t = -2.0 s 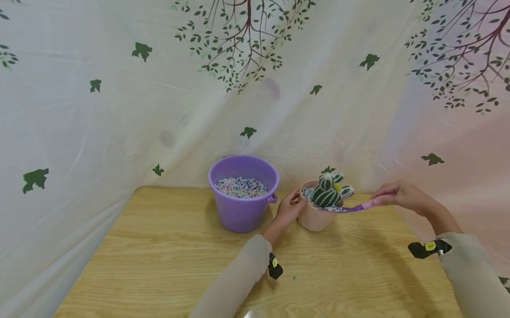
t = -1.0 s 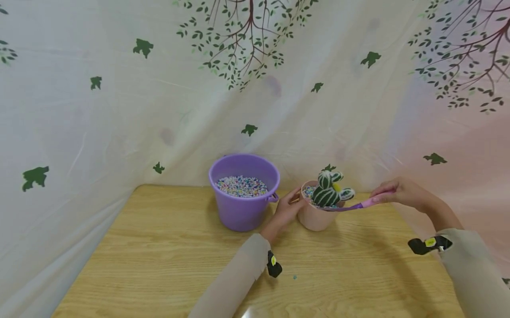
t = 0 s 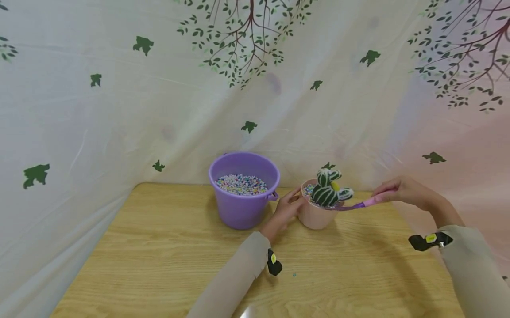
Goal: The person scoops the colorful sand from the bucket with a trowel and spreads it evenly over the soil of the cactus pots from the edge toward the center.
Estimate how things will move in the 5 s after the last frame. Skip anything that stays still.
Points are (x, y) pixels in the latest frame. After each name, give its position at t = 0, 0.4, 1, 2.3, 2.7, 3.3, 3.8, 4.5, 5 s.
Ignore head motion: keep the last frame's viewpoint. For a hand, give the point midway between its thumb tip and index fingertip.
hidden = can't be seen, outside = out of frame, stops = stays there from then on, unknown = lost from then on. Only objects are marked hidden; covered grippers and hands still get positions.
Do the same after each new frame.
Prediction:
purple trowel with pink handle: (360, 205) (360, 206) (361, 203) (330, 171) (289, 170) (262, 167) (256, 170) (257, 178) (256, 180)
left hand: (305, 191) (304, 192) (305, 190) (279, 167) (210, 160) (215, 172) stops
right hand: (373, 200) (374, 199) (376, 196) (350, 166) (303, 162) (265, 160) (263, 164) (263, 174) (264, 177)

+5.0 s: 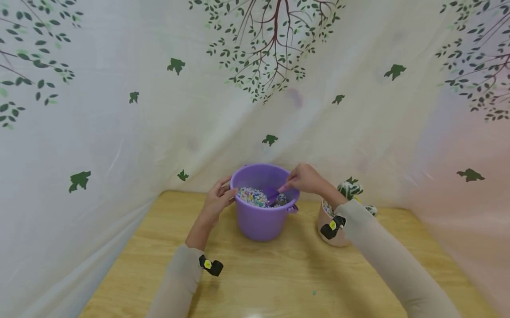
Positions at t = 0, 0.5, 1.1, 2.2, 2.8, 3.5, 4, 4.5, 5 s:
purple trowel with pink handle: (276, 193) (276, 194) (276, 192) (291, 179) (320, 176) (357, 200) (375, 218) (388, 233) (389, 230)
left hand: (235, 183) (236, 183) (236, 183) (236, 182) (236, 183) (236, 183) (278, 185) (330, 211) (329, 208)
right hand: (284, 190) (288, 187) (291, 186) (309, 174) (341, 171) (378, 197) (394, 214) (409, 227) (410, 226)

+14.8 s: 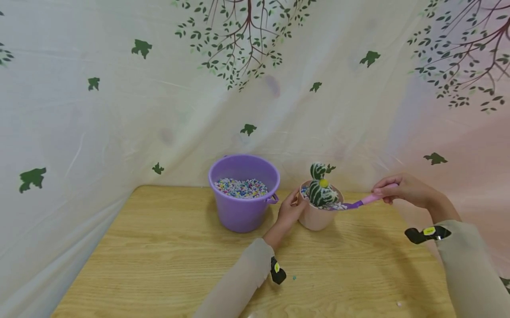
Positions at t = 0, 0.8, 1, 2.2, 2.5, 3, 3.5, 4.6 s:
purple trowel with pink handle: (359, 202) (359, 202) (359, 204) (360, 197) (362, 196) (363, 194) (362, 193) (367, 192)
right hand: (376, 194) (376, 195) (376, 195) (379, 184) (380, 182) (382, 178) (382, 177) (388, 177)

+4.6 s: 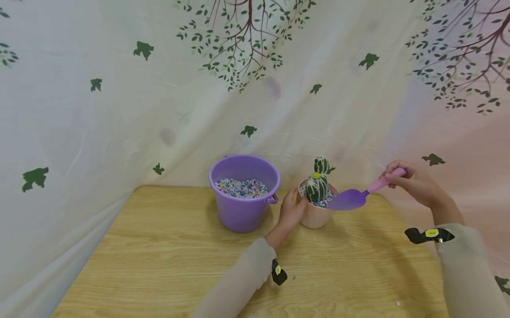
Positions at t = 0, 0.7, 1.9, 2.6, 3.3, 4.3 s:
purple trowel with pink handle: (366, 193) (298, 165) (249, 181) (263, 174) (293, 173) (355, 189)
left hand: (303, 192) (230, 152) (215, 175) (215, 174) (214, 175) (294, 177)
right hand: (387, 177) (322, 154) (259, 177) (276, 170) (310, 167) (377, 186)

